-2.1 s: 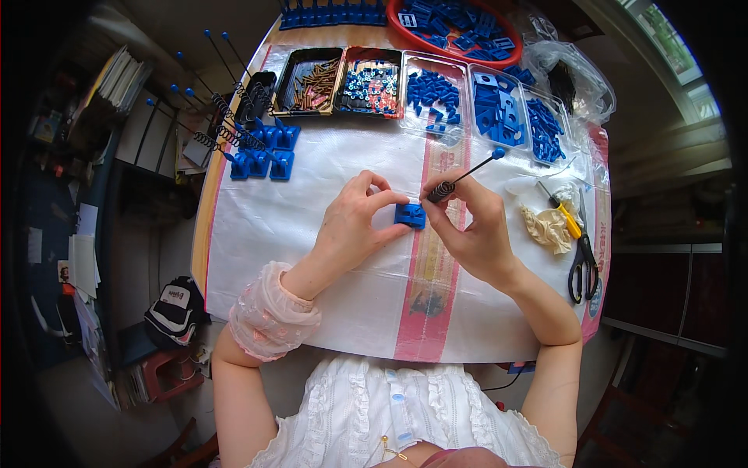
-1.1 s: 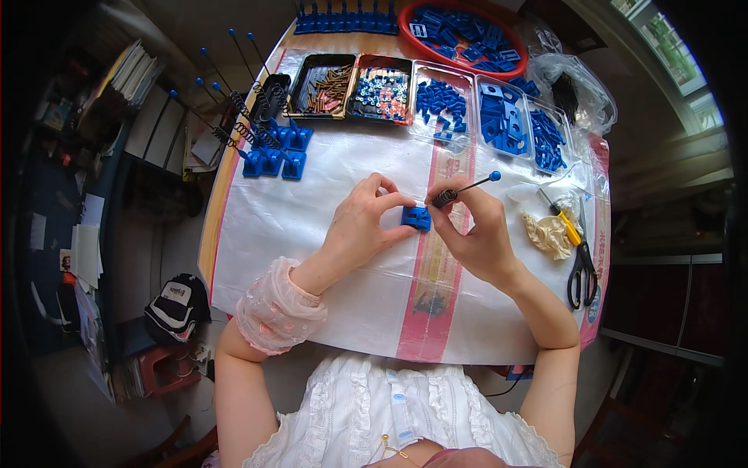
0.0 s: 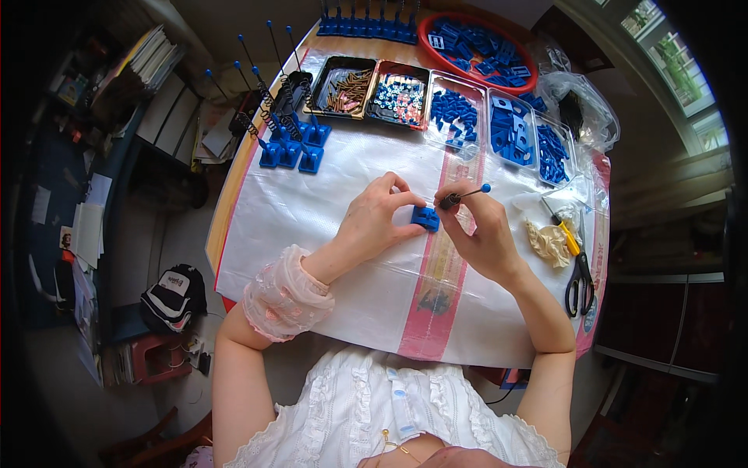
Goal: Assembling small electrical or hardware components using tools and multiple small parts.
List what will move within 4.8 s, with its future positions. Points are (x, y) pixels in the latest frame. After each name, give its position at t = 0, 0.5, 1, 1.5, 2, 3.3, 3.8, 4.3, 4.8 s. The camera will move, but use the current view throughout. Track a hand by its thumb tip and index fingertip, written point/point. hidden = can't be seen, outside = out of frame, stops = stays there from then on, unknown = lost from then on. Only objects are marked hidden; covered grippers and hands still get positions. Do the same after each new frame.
black spring rod with blue ball tip: (460, 197) (459, 188) (470, 185) (471, 183) (470, 185) (471, 186) (470, 186) (472, 184) (465, 185)

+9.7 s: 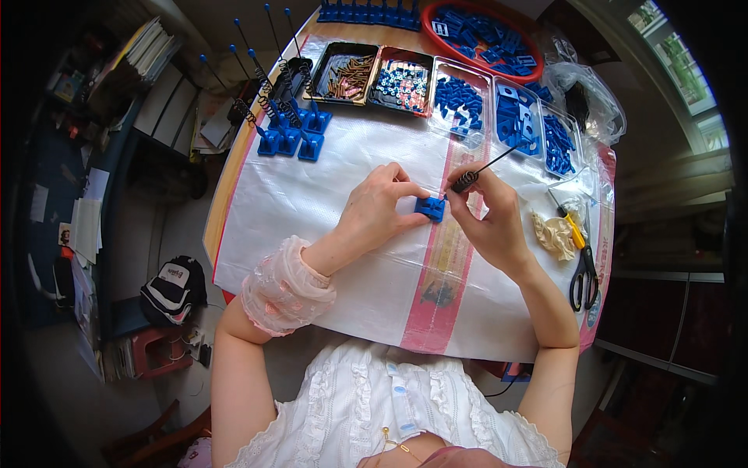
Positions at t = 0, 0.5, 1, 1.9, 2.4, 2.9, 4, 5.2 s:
black spring rod with blue ball tip: (482, 170) (482, 173) (481, 173) (472, 175) (474, 175) (471, 166) (467, 176) (468, 177)

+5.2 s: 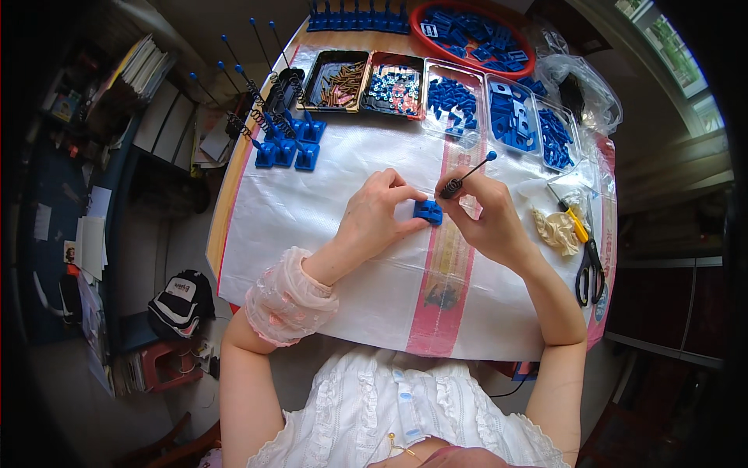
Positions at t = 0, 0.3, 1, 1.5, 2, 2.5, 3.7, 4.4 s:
black spring rod with blue ball tip: (464, 178) (462, 178) (456, 174) (457, 177) (456, 173) (453, 172) (437, 173) (445, 177)
small white glue bottle: (533, 187) (533, 187) (533, 187) (533, 187) (533, 187) (533, 187) (534, 192) (543, 224)
left hand: (421, 223)/(422, 198) (420, 222)/(425, 191) (443, 196)/(444, 176) (446, 196)/(448, 159) (445, 195)/(445, 170) (442, 195)/(449, 175) stops
right hand: (444, 201)/(447, 193) (442, 202)/(446, 193) (438, 200)/(445, 190) (440, 199)/(447, 185) (440, 199)/(446, 187) (461, 201)/(457, 183) (527, 199)/(541, 179) (531, 235)/(536, 215)

